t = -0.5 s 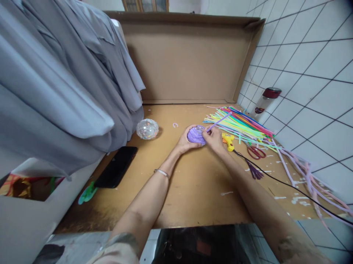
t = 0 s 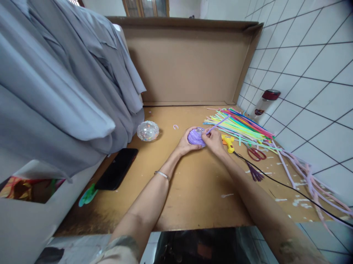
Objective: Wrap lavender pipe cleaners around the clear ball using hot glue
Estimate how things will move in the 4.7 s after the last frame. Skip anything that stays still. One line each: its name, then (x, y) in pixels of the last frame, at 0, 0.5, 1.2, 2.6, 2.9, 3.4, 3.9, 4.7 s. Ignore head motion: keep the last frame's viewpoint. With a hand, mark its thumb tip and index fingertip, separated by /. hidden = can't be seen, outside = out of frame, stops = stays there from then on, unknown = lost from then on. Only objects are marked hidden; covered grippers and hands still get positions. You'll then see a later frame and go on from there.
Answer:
lavender pipe cleaner: (217, 125) (217, 125) (218, 124) (219, 131) stops
left hand: (201, 147)/(196, 128) (191, 130)/(196, 129) (195, 131)/(196, 129) (194, 131)/(196, 129) (194, 131)/(196, 129) (192, 134)/(195, 129) (194, 133)/(197, 129) (199, 137)/(197, 132)

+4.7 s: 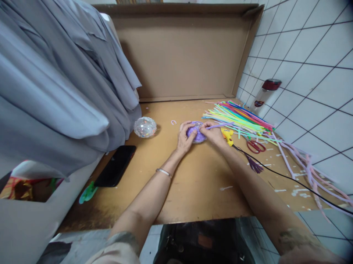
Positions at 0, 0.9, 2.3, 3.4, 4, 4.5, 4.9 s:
lavender pipe cleaner: (218, 126) (213, 119) (204, 110) (205, 108) (203, 109) (200, 110) (199, 110)
left hand: (197, 131)/(195, 127) (201, 137)/(192, 124) (199, 138)/(193, 124) (199, 139)/(194, 124) (199, 136)/(194, 124) (197, 130)/(193, 125) (197, 130)/(194, 125)
right hand: (201, 129)/(202, 130) (201, 124)/(202, 126) (196, 119)/(200, 121) (198, 121)/(203, 125) (197, 122)/(201, 126) (196, 124)/(199, 126) (195, 124)/(198, 127)

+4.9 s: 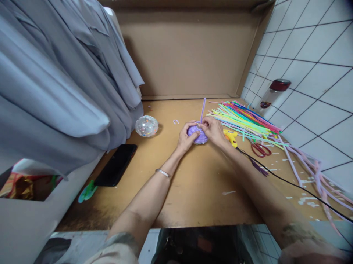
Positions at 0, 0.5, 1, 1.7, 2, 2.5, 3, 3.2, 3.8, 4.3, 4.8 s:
lavender pipe cleaner: (202, 111) (201, 113) (202, 112) (212, 116) (212, 118) (211, 120) (212, 118) (212, 117) (195, 108) (190, 105) (202, 107)
yellow hot glue gun: (232, 136) (232, 136) (232, 136) (232, 136) hidden hidden hidden hidden hidden (224, 132) (229, 120)
left hand: (200, 131)/(197, 126) (200, 132)/(196, 126) (199, 130)/(196, 126) (198, 130)/(195, 126) (197, 130)/(195, 126) (197, 130)/(195, 126) (197, 130)/(195, 126) (198, 130)/(196, 126) (205, 138)/(194, 123) (199, 131)/(189, 122) (203, 135)/(193, 123)
right hand: (198, 125)/(201, 128) (199, 126)/(201, 128) (199, 126)/(202, 128) (203, 120)/(209, 126) (202, 124)/(209, 127) (202, 127)/(211, 130) (202, 123)/(210, 129) (201, 121)/(211, 128) (202, 115)/(203, 121) (220, 135)/(232, 136) (226, 128)/(234, 123)

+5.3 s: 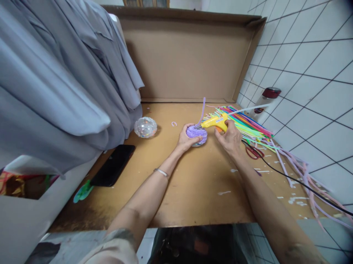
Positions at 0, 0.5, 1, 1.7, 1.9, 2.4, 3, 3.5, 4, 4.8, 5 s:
lavender pipe cleaner: (203, 111) (207, 111) (207, 112) (207, 111) (207, 112) (206, 111) (213, 115) (218, 120) (221, 122) stops
yellow hot glue gun: (217, 122) (216, 122) (217, 121) (216, 121) (217, 121) (219, 124) (225, 135) (235, 141) stops
left hand: (202, 138)/(194, 126) (203, 139)/(196, 126) (203, 139)/(196, 126) (203, 139)/(196, 126) (203, 139)/(196, 126) (202, 139)/(195, 126) (205, 143)/(199, 128) (206, 144)/(202, 130) (207, 145)/(205, 132) stops
right hand: (216, 129)/(223, 123) (215, 129)/(221, 124) (217, 129)/(222, 124) (218, 130)/(222, 124) (217, 130)/(222, 124) (218, 130)/(224, 130) (224, 139)/(233, 135) (206, 134)/(209, 133) (205, 137)/(210, 135) stops

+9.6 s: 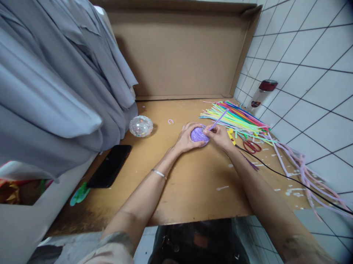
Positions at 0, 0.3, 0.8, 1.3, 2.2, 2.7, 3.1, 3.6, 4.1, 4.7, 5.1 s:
lavender pipe cleaner: (218, 120) (218, 121) (216, 123) (215, 121) (218, 122) (218, 123) (217, 125) (215, 129) (213, 130) (220, 127) (217, 128)
left hand: (205, 144)/(202, 128) (204, 144)/(202, 128) (204, 144)/(202, 128) (201, 133)/(202, 128) (199, 131)/(199, 127) stops
right hand: (202, 132)/(205, 132) (203, 132)/(205, 132) (203, 132)/(202, 132) (203, 133)/(203, 130) (203, 129)/(207, 131) (202, 132)/(206, 133) (202, 133)/(207, 135) (200, 134)/(207, 137) (204, 131)/(212, 124) (206, 132)/(198, 129) (200, 136)/(195, 134)

